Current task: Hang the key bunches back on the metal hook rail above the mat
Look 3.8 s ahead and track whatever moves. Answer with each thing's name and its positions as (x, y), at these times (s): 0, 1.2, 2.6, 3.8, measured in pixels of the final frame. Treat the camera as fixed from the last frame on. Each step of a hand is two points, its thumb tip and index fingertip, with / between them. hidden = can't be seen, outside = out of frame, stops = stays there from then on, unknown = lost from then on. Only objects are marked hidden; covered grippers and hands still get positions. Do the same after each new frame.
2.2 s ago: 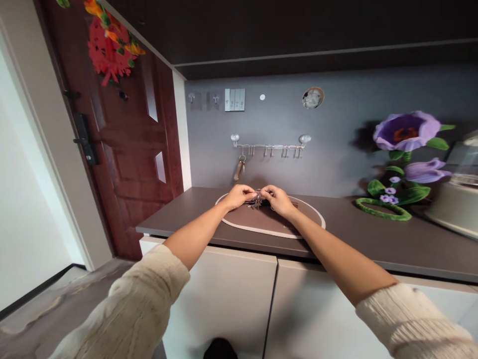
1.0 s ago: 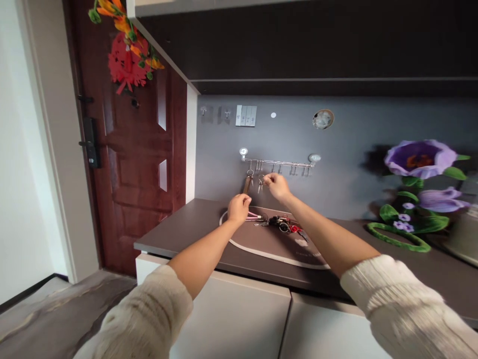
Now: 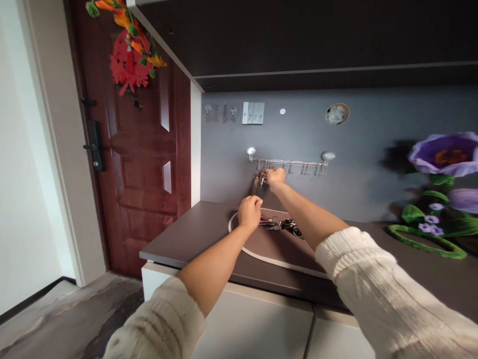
left hand: (259, 201)/(262, 202) (269, 217)/(271, 219) (277, 218)/(277, 221) (276, 211)/(274, 215)
right hand: (265, 168)/(263, 169) (279, 207)/(277, 205) (284, 223)/(280, 221) (285, 216)/(284, 218)

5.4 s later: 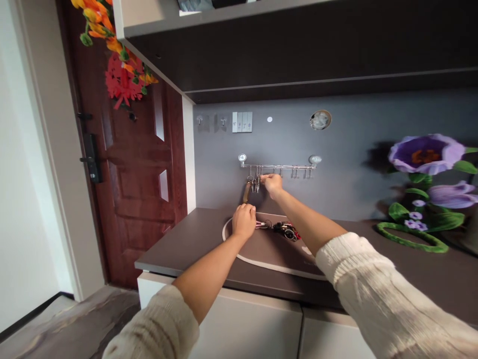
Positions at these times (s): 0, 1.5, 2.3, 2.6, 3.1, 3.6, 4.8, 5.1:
left hand: (253, 208)/(254, 212) (257, 212)/(257, 217) (261, 223)/(262, 219) (264, 224)/(264, 221) (265, 223)/(264, 225) (266, 216)/(265, 220) (269, 215)/(268, 219) (267, 212)/(266, 218)
right hand: (260, 176)/(259, 179) (275, 202)/(273, 205) (277, 224)/(273, 225) (277, 224)/(272, 224) (278, 224)/(273, 225) (276, 220)/(271, 218) (276, 217)/(275, 225) (274, 217)/(273, 223)

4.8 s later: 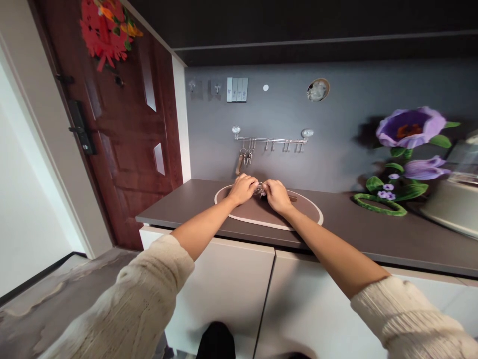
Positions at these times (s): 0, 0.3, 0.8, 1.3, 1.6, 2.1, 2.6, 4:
key bunch with pink loop strap: (260, 190) (258, 190) (256, 187) (256, 170) (251, 159) (250, 158) (250, 156) hidden
left hand: (258, 183)/(258, 187) (256, 180)/(256, 186) (255, 176)/(255, 182) (249, 175)/(250, 178) stops
right hand: (265, 185)/(263, 191) (262, 184)/(261, 190) (263, 179)/(262, 184) (263, 157)/(262, 161) (260, 149)/(258, 152) (258, 147)/(259, 151) (256, 144)/(257, 147) unknown

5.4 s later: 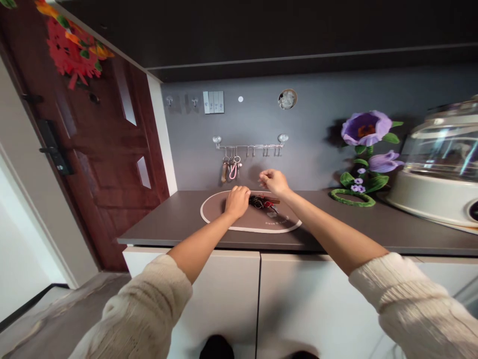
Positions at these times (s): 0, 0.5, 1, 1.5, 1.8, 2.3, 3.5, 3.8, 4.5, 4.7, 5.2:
key bunch with red tag: (268, 205) (268, 205) (268, 205) (266, 202) (268, 201) (262, 200) (264, 185) (264, 181) (250, 165) stops
left hand: (249, 192)/(249, 195) (252, 194)/(254, 197) (249, 194)/(251, 197) (250, 195)/(253, 198) (252, 196)/(255, 198) (258, 197)/(259, 198) (250, 189)/(251, 193) (248, 183)/(250, 186) (240, 182)/(242, 185) stops
right hand: (260, 175)/(259, 177) (266, 196)/(265, 198) (270, 202)/(265, 203) (271, 198)/(267, 198) (270, 194)/(267, 194) (263, 193)/(261, 195) unknown

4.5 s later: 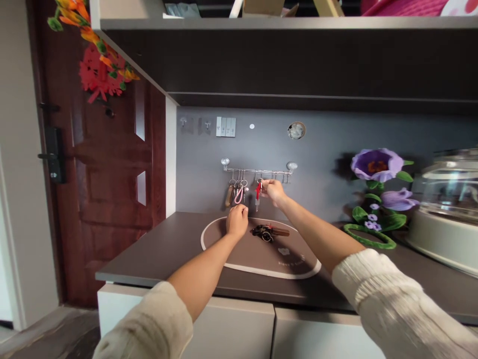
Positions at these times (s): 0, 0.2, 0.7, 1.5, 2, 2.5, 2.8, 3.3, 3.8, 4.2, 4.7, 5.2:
left hand: (246, 208)/(248, 212) (247, 209)/(249, 213) (247, 210)/(249, 214) (248, 211)/(250, 215) (248, 212)/(250, 216) (250, 219)/(252, 222) (252, 224)/(252, 225) (252, 227)/(252, 231) (252, 223)/(253, 227) (254, 217)/(255, 222) stops
right hand: (262, 181)/(262, 183) (258, 180)/(259, 181) (257, 179)/(258, 180) (258, 184)/(258, 186) (263, 187)/(260, 188) (274, 193)/(270, 196) (273, 210)/(269, 216) (266, 218)/(263, 222) stops

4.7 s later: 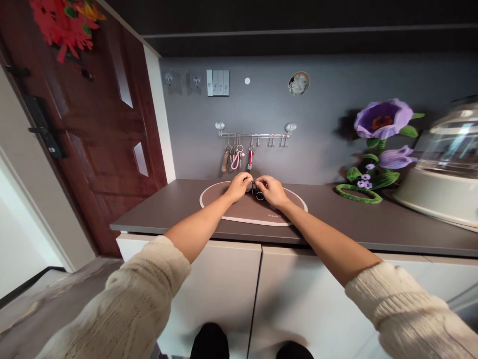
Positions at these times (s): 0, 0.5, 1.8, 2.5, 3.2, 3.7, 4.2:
small black-headed key bunch: (252, 186) (255, 186) (262, 155) (260, 149) stops
right hand: (257, 182)/(255, 183) (260, 180)/(257, 183) (265, 151)/(263, 154) (264, 146)/(261, 147) (262, 149)/(260, 150) (262, 154)/(259, 155) (263, 172)/(260, 173)

